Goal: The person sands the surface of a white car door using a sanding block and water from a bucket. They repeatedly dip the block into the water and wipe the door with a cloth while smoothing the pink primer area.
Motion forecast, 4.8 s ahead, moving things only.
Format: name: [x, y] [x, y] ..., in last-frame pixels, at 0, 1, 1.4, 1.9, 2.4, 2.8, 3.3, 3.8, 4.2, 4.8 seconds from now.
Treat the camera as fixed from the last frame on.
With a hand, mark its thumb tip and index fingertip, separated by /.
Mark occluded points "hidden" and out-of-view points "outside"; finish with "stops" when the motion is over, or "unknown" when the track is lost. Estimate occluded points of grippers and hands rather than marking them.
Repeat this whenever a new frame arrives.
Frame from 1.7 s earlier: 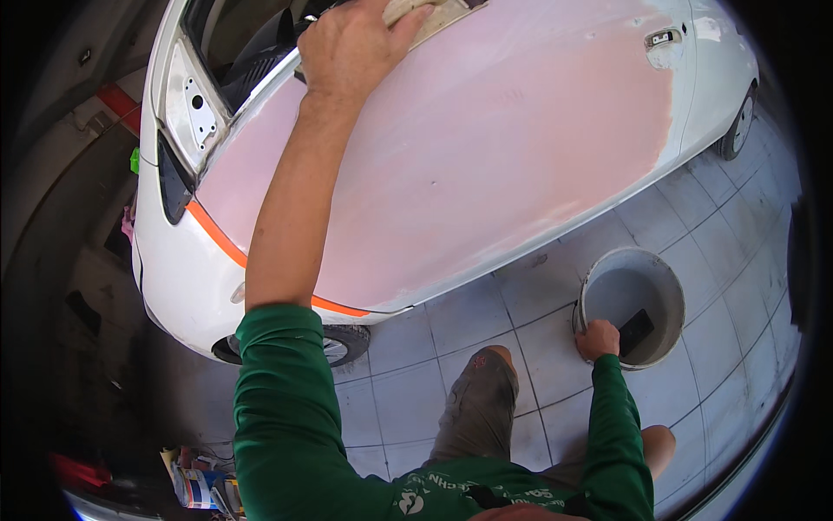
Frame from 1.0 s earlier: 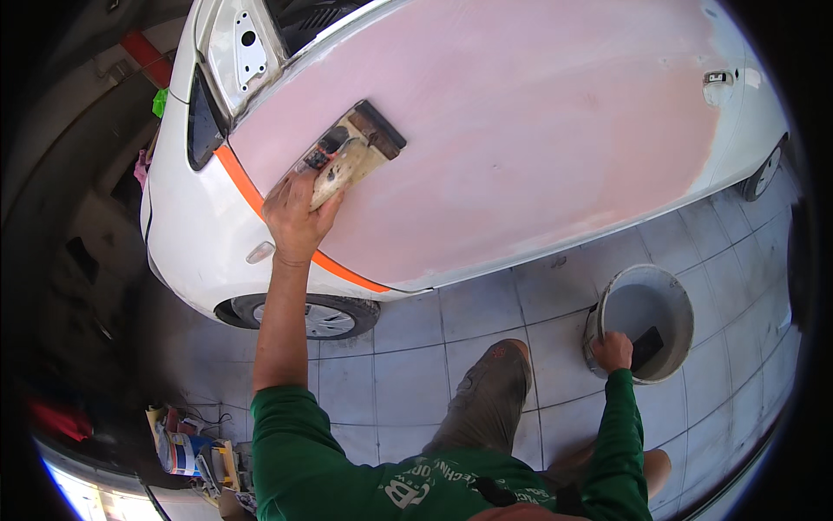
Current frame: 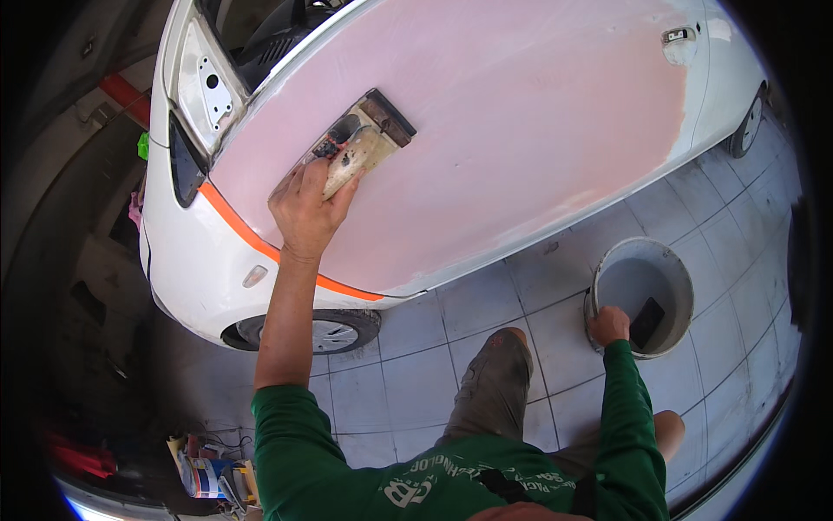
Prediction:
sanding block with cream handle: [351, 150] [484, 38] [539, 8] [584, 11] outside outside outside outside outside [602, 208]
left hand: [361, 151]/[330, 150] [502, 40]/[461, 26] [547, 17]/[512, 2] [593, 24]/[558, 4] outside outside outside outside outside [590, 165]/[599, 185]
right hand: [593, 318]/[602, 320] [656, 259]/[665, 256] [648, 261]/[650, 263] [651, 263]/[654, 265] [649, 261]/[652, 263] [651, 262]/[653, 264] [651, 262]/[653, 264] [651, 260]/[652, 262] [652, 264]/[654, 265] [654, 252]/[654, 252]

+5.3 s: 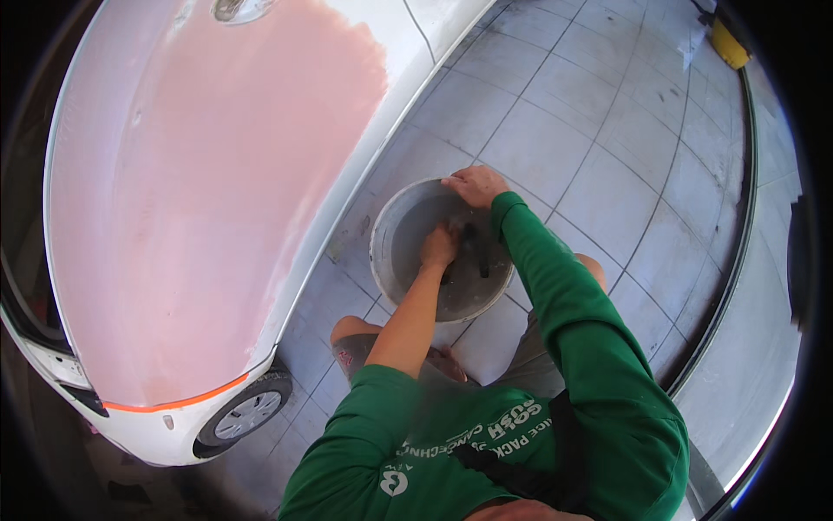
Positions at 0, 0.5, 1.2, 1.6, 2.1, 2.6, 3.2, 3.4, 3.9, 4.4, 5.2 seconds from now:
sanding block with cream handle: [456, 247] [411, 249] [78, 180] [83, 121] [87, 153] [94, 174] [72, 117] [80, 102] [79, 159] [80, 171] [79, 75]
left hand: [457, 225]/[447, 225] [426, 244]/[414, 238] [68, 201]/[56, 182] [69, 135]/[62, 134] [84, 170]/[72, 178] [97, 175]/[78, 188] [72, 124]/[52, 145] [83, 109]/[62, 132] [80, 172]/[68, 186] [81, 180]/[71, 185] [78, 61]/[64, 90]
right hand: [443, 180]/[452, 182] [429, 187]/[441, 188] [430, 190]/[440, 191] [426, 189]/[446, 190] [438, 186]/[453, 186] [437, 186]/[451, 185] [432, 185]/[438, 179] [440, 183]/[446, 178] [441, 177]/[451, 175] [439, 179]/[451, 178] [442, 193]/[439, 186]

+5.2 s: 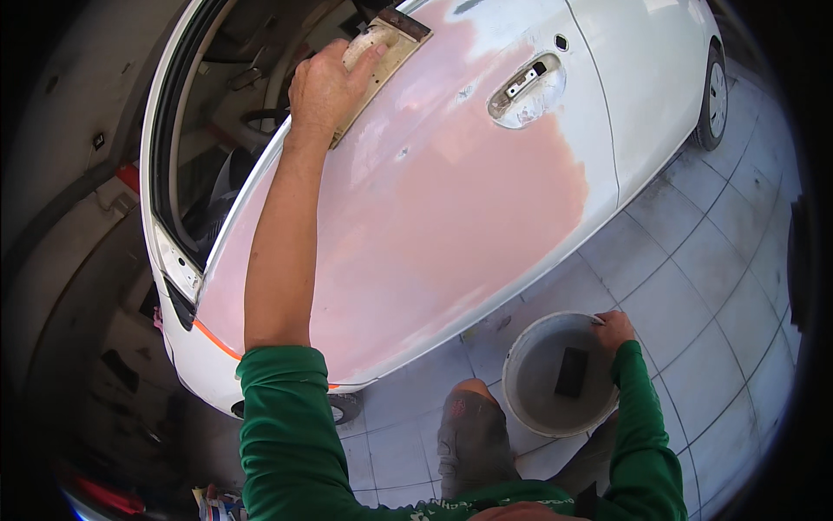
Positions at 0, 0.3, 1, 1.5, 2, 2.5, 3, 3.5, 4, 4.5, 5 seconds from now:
sanding block with cream handle: [375, 63] [413, 56] [391, 106] [350, 133] [344, 161] [359, 150] [368, 118] [326, 217] [296, 243] [270, 281] [263, 240]
left hand: [382, 51]/[350, 61] [425, 48]/[386, 47] [400, 112]/[366, 112] [354, 143]/[328, 138] [351, 159]/[323, 158] [371, 152]/[337, 146] [385, 121]/[352, 115] [334, 233]/[308, 231] [303, 253]/[279, 254] [279, 282]/[258, 282] [270, 249]/[247, 245]

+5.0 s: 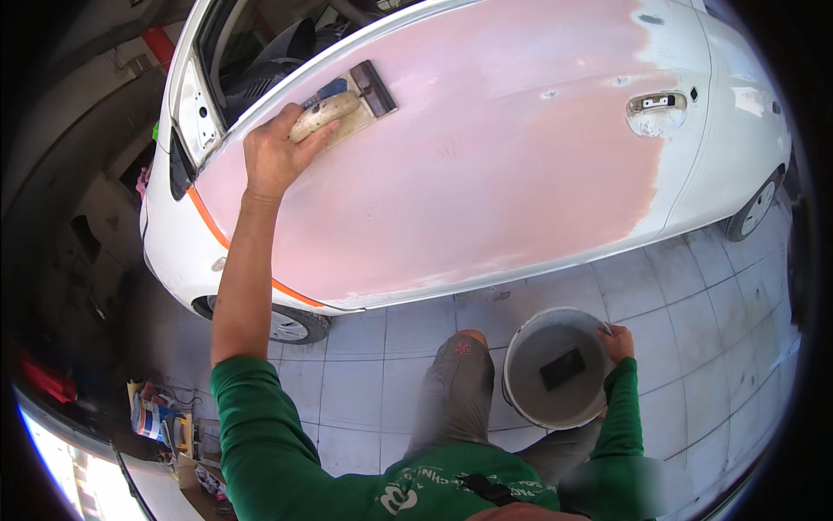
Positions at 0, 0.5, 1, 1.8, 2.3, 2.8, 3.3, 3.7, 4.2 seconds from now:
sanding block with cream handle: [333, 111] [454, 32] [523, 11] [487, 54] [527, 54] [498, 45] [482, 26] [457, 63] [472, 69]
left hand: [339, 124]/[307, 111] [463, 42]/[423, 24] [538, 20]/outside [500, 59]/[461, 29] [534, 70]/[495, 45] [513, 52]/[477, 25] [482, 33]/[449, 7] [468, 76]/[430, 45] [484, 87]/[445, 59]

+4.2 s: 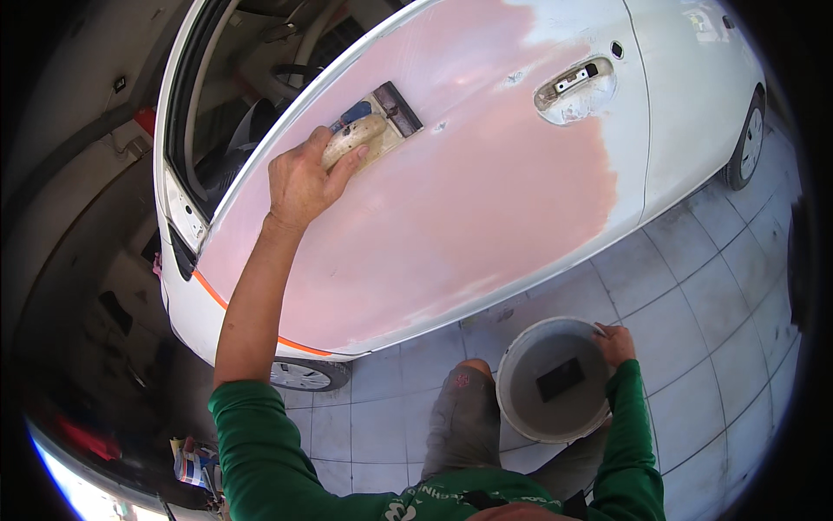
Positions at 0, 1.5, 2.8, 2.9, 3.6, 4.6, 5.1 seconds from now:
sanding block with cream handle: [361, 133] [388, 93] [598, 378] [597, 379] [594, 378] [594, 378] [559, 355]
left hand: [371, 147]/[338, 131] [399, 95]/[361, 81] [586, 371]/[583, 377] [580, 373]/[576, 380] [370, 135]/[367, 114] [417, 181]/[390, 124] [542, 368]/[540, 347]
right hand: [594, 336]/[596, 324] [598, 336]/[600, 324] [608, 368]/[618, 356] [601, 378]/[618, 357] [584, 385]/[604, 356] [588, 385]/[606, 356] [561, 373]/[575, 352]

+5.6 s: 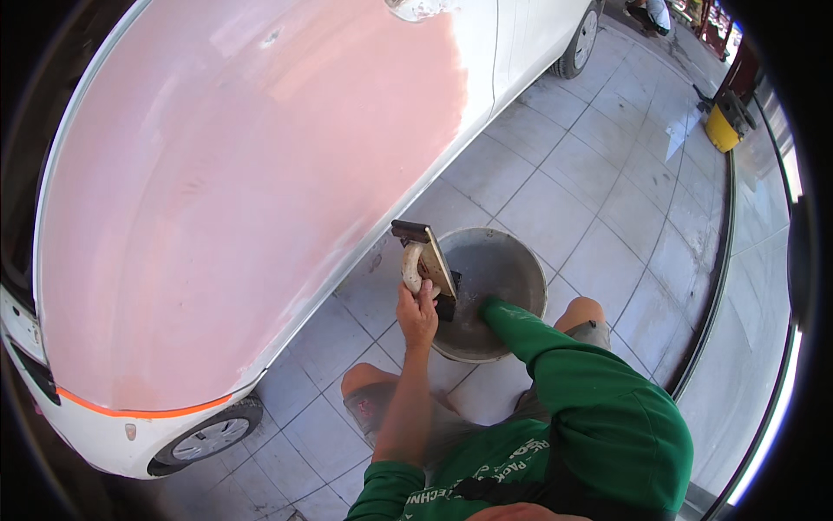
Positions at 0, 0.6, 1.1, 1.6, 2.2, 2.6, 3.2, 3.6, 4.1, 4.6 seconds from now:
sanding block with cream handle: [423, 264] [427, 265] [422, 265] [342, 351] outside outside [194, 500] [167, 493] [183, 495] [196, 503]
wet pink cloth: hidden hidden hidden [487, 134] outside outside [91, 319] [107, 441] [154, 506] [172, 510]
left hand: [426, 280]/[418, 277] [428, 284]/[419, 281] [422, 280]/[422, 283] [341, 365]/[343, 371] outside outside [196, 515]/[196, 513] [168, 502]/[167, 491] [177, 499]/[189, 478] [189, 498]/[202, 483]
right hand: [463, 312]/[472, 301] [455, 306]/[465, 299] [480, 312]/[482, 305] [508, 114]/[484, 102] outside outside [83, 328]/[101, 305] [99, 433]/[112, 418] [150, 504]/[161, 493] [163, 509]/[184, 507]

